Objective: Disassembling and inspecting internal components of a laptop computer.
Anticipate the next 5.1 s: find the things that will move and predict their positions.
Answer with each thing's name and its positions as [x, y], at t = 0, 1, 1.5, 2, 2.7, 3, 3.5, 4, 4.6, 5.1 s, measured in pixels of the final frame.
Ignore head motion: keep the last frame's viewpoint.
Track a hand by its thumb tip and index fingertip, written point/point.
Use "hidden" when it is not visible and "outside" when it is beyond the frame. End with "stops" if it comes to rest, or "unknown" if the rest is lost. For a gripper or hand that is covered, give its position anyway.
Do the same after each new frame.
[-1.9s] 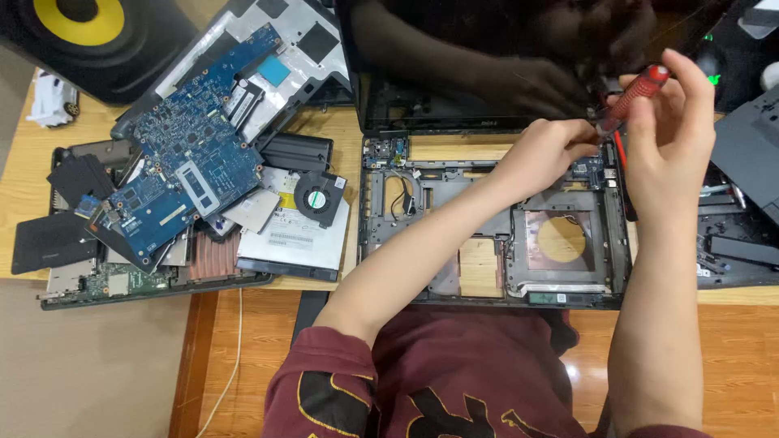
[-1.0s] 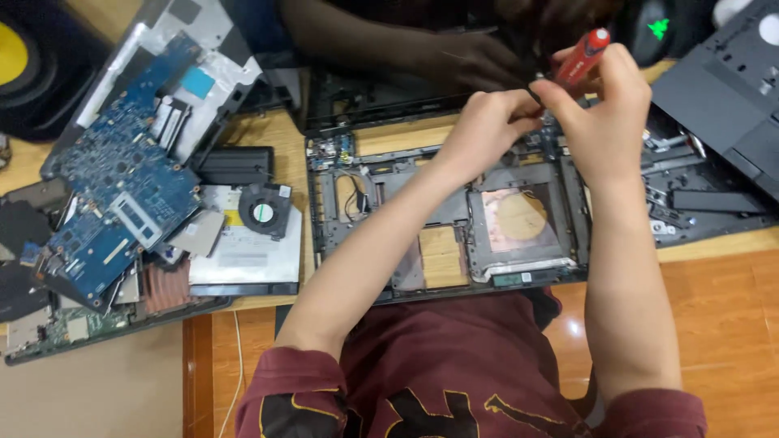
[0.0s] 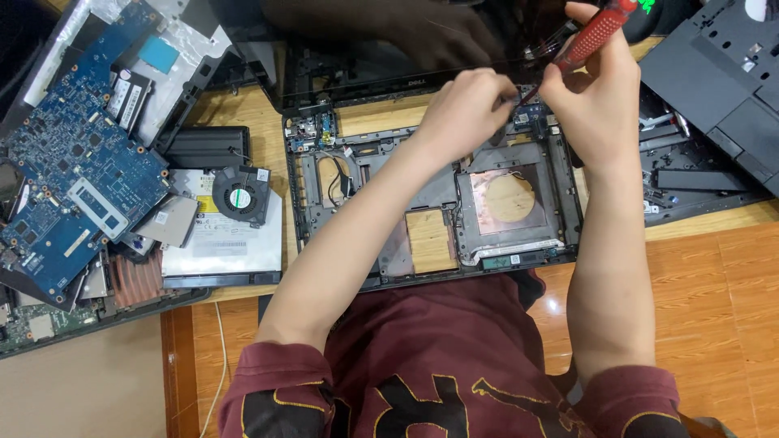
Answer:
red-handled screwdriver: [587, 43] [582, 50] [561, 49] [557, 51] [569, 56] [572, 56] [574, 67] [575, 79] [658, 124] [688, 137]
left hand: [514, 98]/[517, 87] [513, 113]/[511, 106] [529, 109]/[531, 96] [535, 101]/[529, 89] [524, 107]/[515, 99] [514, 122]/[519, 104] [529, 113]/[522, 106] [540, 82]/[539, 103] [506, 99]/[504, 96] [509, 113]/[517, 101]
right hand: [550, 73]/[570, 18] [540, 73]/[571, 41] [541, 81]/[570, 24] [538, 72]/[565, 28] [542, 78]/[553, 52] [548, 75]/[564, 49] [611, 52]/[607, 55] [551, 91]/[574, 80] [637, 136]/[648, 125] [676, 154]/[693, 135]

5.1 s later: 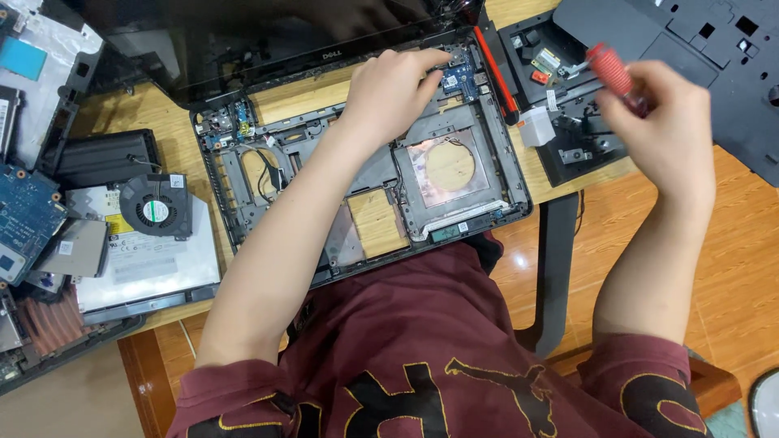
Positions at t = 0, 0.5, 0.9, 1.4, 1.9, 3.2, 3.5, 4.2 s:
red-handled screwdriver: [615, 77] outside [510, 5] outside outside outside outside outside
left hand: [438, 73]/[445, 58] [441, 82]/[454, 65] [440, 80]/[454, 64] [434, 85]/[450, 65] stops
right hand: [605, 95]/[619, 74] outside outside outside outside outside outside outside

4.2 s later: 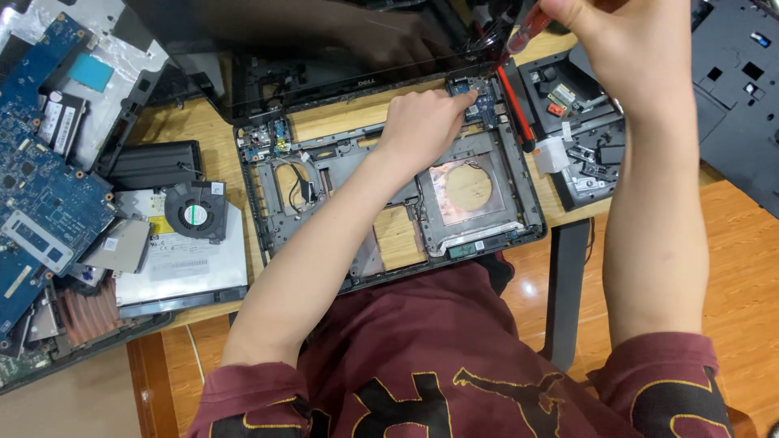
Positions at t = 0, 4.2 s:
red-handled screwdriver: [533, 23] [504, 42]
right hand: [554, 9]/[561, 0] [575, 22]/[581, 32]

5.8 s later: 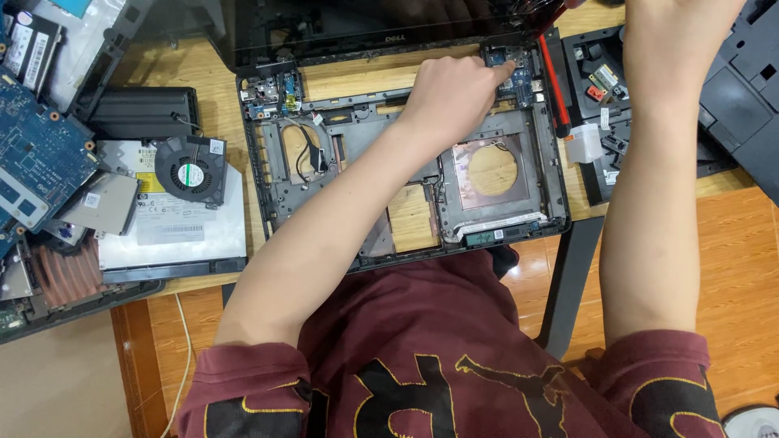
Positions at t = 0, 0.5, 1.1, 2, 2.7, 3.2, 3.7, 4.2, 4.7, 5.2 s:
red-handled screwdriver: [571, 2] [574, 1] outside outside outside outside outside outside outside outside

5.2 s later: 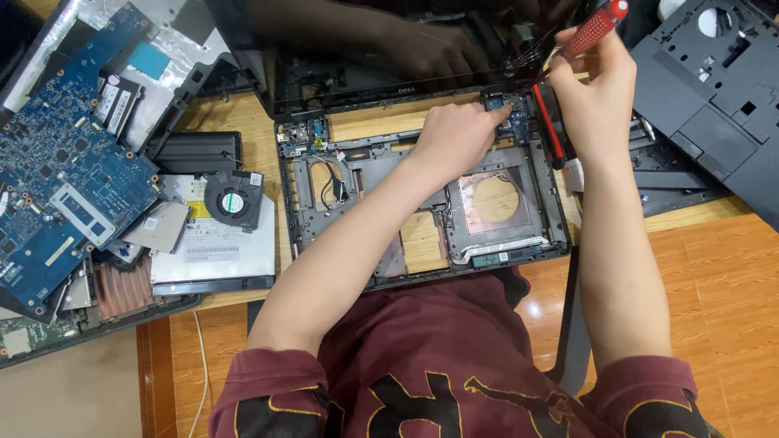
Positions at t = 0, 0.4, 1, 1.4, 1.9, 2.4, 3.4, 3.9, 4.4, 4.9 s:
right hand: [559, 64]/[568, 44] [559, 59]/[569, 45] [557, 57]/[566, 40] [557, 56]/[581, 29] [559, 58]/[571, 35] [559, 56]/[579, 29] [564, 54]/[577, 33] [561, 53]/[575, 33] [563, 58]/[570, 41] [558, 59]/[564, 43]

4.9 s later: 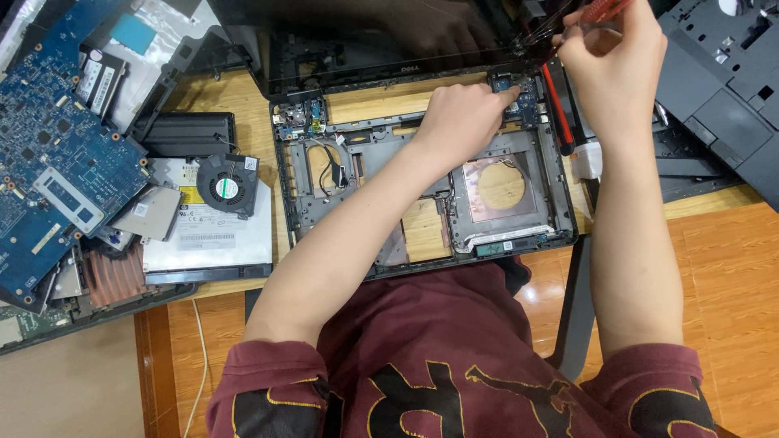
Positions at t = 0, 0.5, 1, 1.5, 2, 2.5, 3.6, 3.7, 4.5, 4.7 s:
red-handled screwdriver: [598, 11] [598, 12] [600, 14] [609, 19] [575, 149] [552, 155] [640, 70] [647, 56] [631, 6] [643, 3]
left hand: [494, 110]/[516, 88] [496, 108]/[515, 89] [496, 108]/[515, 89] [494, 110]/[514, 89] [496, 111]/[515, 88] [501, 108]/[516, 81] [501, 105]/[520, 68] [501, 105]/[521, 68] [503, 104]/[526, 75] [498, 105]/[525, 74]
right hand: [576, 31]/[584, 12] [575, 22]/outside [577, 23]/[589, 5] [584, 30]/[603, 12] [554, 139]/[565, 123] [538, 145]/[546, 114] [598, 77]/[612, 63] [605, 65]/[613, 54] [601, 23]/[599, 44] [606, 22]/[604, 31]

